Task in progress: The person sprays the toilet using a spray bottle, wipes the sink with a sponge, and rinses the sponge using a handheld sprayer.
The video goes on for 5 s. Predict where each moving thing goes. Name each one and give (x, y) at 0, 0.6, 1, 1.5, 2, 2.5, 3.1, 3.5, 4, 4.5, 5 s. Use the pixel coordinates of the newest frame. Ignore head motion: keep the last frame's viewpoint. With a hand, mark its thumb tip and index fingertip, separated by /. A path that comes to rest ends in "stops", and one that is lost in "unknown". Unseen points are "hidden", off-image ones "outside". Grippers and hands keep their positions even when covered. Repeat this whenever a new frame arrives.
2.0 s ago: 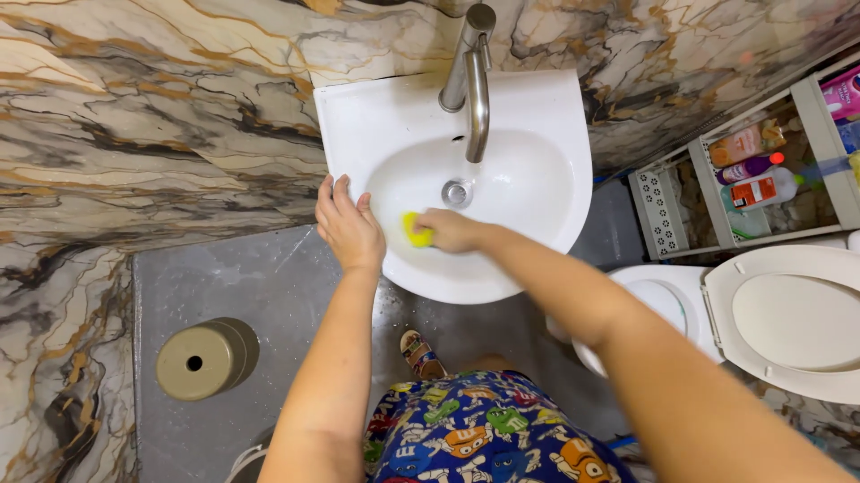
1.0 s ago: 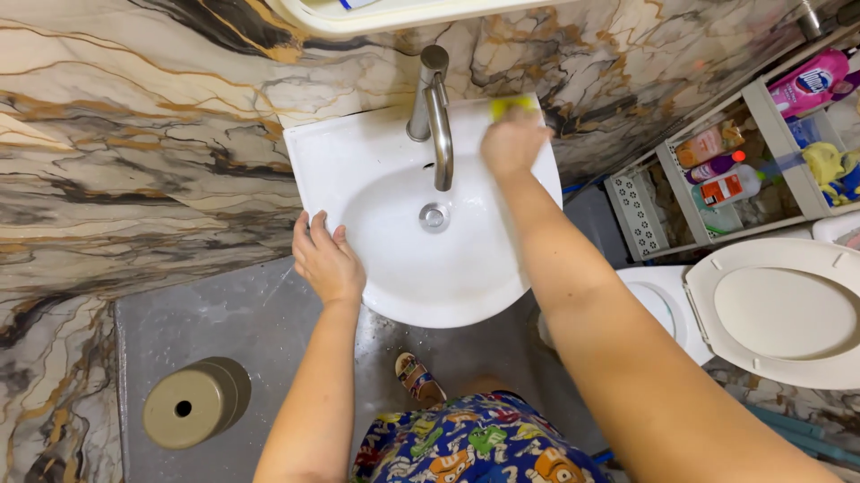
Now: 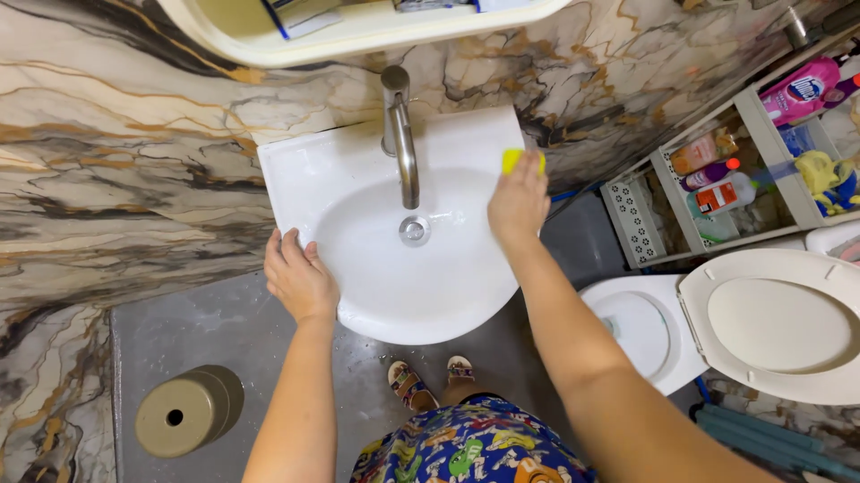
yellow and green sponge: (523, 162) (519, 148) (516, 138) (513, 125) (513, 113) (530, 254) (514, 240) (486, 267) (443, 300) (401, 303) (340, 224)
left hand: (311, 246)/(294, 232) (318, 241)/(302, 227) (318, 239)/(303, 227) (311, 237)/(295, 225) (338, 277)/(297, 280) (345, 266)/(306, 267) (328, 298)/(333, 286) (326, 311)/(343, 296) (313, 314)/(338, 297) (318, 338)/(360, 310) (273, 371)/(326, 340)
right hand: (504, 170)/(524, 147) (520, 158)/(500, 166) (536, 176)/(512, 180) (502, 151)/(509, 116) (486, 130)/(516, 109) (487, 255)/(522, 240) (511, 226)/(506, 220) (464, 302)/(471, 263) (451, 331)/(436, 297) (407, 334)/(391, 303) (349, 237)/(340, 203)

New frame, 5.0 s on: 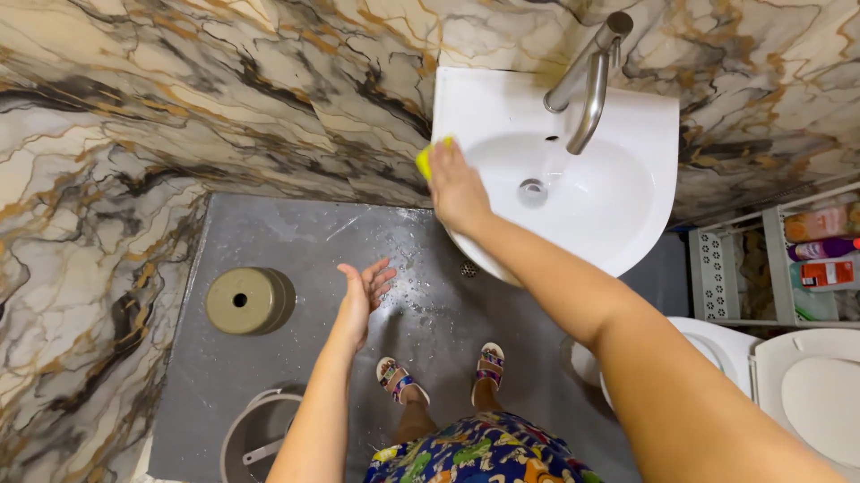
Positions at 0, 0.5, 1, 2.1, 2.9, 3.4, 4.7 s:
yellow and green sponge: (433, 158) (504, 100) (499, 142) (496, 169) (515, 37) (475, 113) (446, 158)
left hand: (344, 264)/(388, 260) (399, 244)/(428, 247) (454, 253)/(403, 226) (423, 262)/(366, 220) (416, 265)/(360, 220) (416, 270)/(359, 225) (399, 338)/(390, 307)
right hand: (436, 173)/(439, 138) (484, 121)/(493, 92) (496, 156)/(500, 138) (502, 187)/(493, 162) (494, 73)/(499, 69) (454, 149)/(456, 121) (429, 212)/(436, 203)

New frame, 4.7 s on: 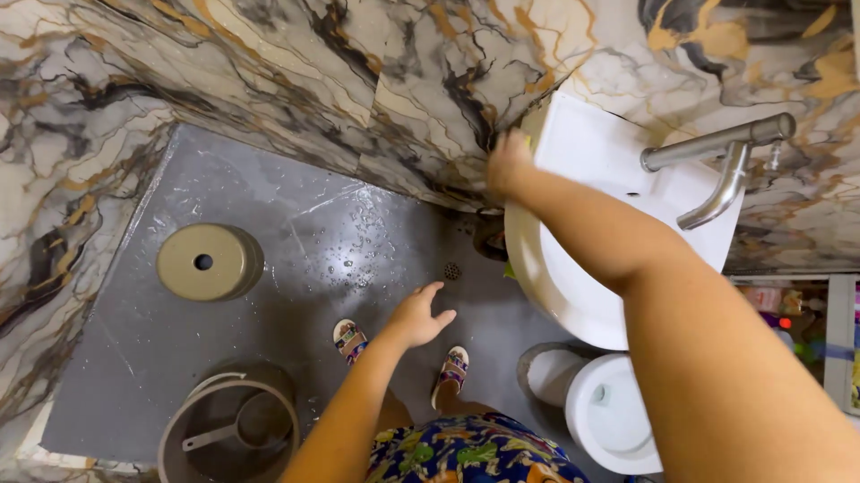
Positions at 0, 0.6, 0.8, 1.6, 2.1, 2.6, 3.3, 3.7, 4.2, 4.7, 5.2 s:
yellow and green sponge: (524, 140) (519, 244) (524, 247) (547, 258) (582, 267) (682, 259) (644, 245) (628, 258) (605, 276) (520, 255) (692, 219)
left hand: (451, 314)/(439, 282) (473, 288)/(465, 262) (488, 263)/(482, 242) (502, 201)/(483, 177) (508, 213)/(485, 170) (562, 227)/(546, 178) (556, 221)/(526, 181) (561, 217)/(533, 178) (557, 206)/(528, 173) (515, 185)/(477, 162) (477, 240)/(454, 224)
right hand: (496, 192)/(500, 183) (520, 285)/(519, 262) (563, 333)/(552, 309) (530, 265)/(550, 241) (562, 276)/(582, 261) (655, 257)/(692, 248) (666, 206)/(647, 197) (704, 145)/(668, 138) (627, 247)/(628, 242) (543, 229)/(531, 224) (650, 217)/(689, 219)

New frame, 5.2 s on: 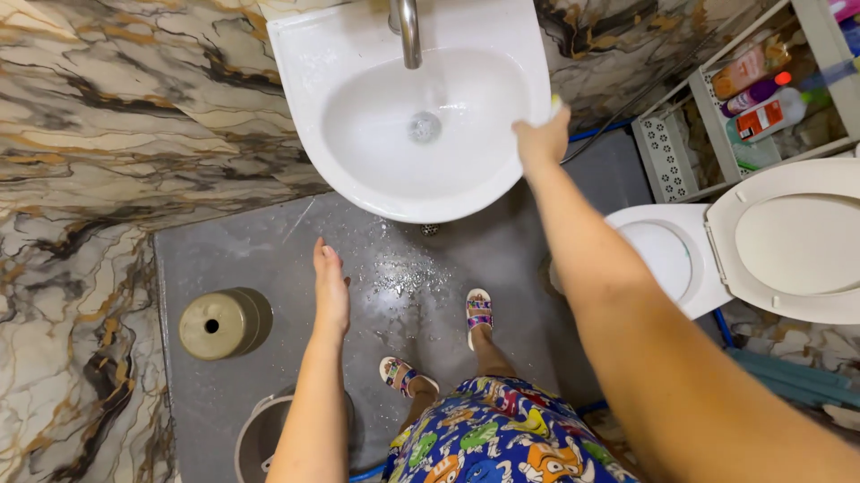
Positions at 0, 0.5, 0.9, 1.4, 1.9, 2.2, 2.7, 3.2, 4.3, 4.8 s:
yellow and green sponge: (556, 106) (382, 206) (465, 185) (485, 129) (465, 107) (463, 102) (426, 221) (400, 207) (454, 57) (532, 50)
left hand: (325, 245)/(320, 235) (361, 207)/(351, 197) (379, 196)/(330, 203) (366, 204)/(322, 209) (364, 204)/(322, 207) (365, 205)/(323, 207) (359, 206)/(319, 202) (355, 205)/(315, 201) stops
right hand: (515, 127)/(557, 107) (410, 175)/(398, 178) (450, 212)/(458, 195) (441, 137)/(444, 140) (442, 115)/(457, 99) (443, 118)/(453, 101) (430, 213)/(409, 203) (426, 208)/(404, 198) (476, 81)/(460, 58) (542, 72)/(536, 59)

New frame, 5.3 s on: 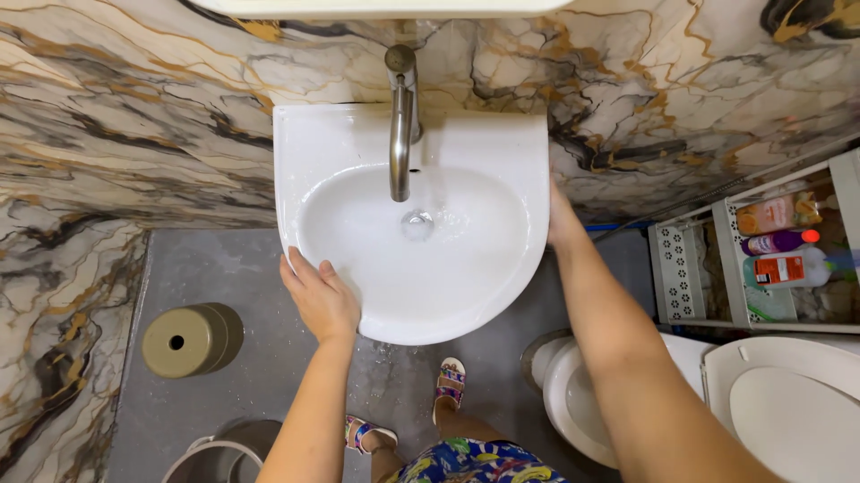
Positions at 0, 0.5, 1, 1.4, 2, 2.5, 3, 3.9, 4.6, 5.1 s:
yellow and green sponge: (506, 108) (452, 53) (506, 92) (536, 105) outside (318, 42) (380, 86) (350, 164) (322, 223) (447, 219)
left hand: (325, 263)/(292, 249) (328, 262)/(295, 248) (323, 259)/(289, 245) (326, 260)/(286, 243) (361, 265)/(315, 234) (366, 273)/(324, 234) (365, 278)/(320, 238) (374, 284)/(323, 246) (324, 264)/(322, 245) (327, 259)/(327, 246)
right hand: (546, 160)/(515, 172) (476, 72)/(471, 49) (512, 106)/(499, 94) (523, 120)/(536, 90) (304, 25)/outside (322, 70)/(330, 33) (375, 136)/(365, 115) (360, 169)/(377, 152) (340, 249)/(327, 229) (456, 236)/(448, 214)

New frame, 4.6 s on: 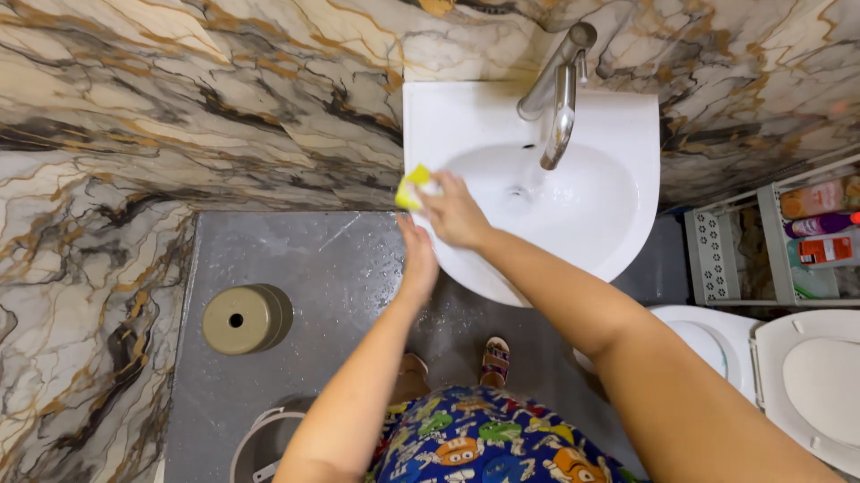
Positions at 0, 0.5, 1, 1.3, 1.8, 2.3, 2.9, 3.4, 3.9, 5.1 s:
yellow and green sponge: (414, 188) (519, 191) (548, 209) (428, 210) (613, 189) (534, 228) (444, 273) (420, 264) (380, 176) (503, 161)
left hand: (425, 222)/(412, 209) (427, 217)/(415, 211) (429, 229)/(419, 219) (409, 222)/(447, 228) (410, 216)/(441, 221) (427, 217)/(403, 228) (388, 212)/(394, 219) (316, 248)/(353, 246) (277, 273)/(321, 264) (436, 192)/(438, 185)
right hand: (429, 213)/(419, 194) (528, 207)/(520, 186) (551, 219)/(541, 202) (441, 230)/(438, 213) (598, 216)/(612, 196) (623, 132)/(611, 131) (471, 240)/(456, 240) (438, 294)/(433, 281) (392, 203)/(386, 189) (499, 187)/(500, 180)

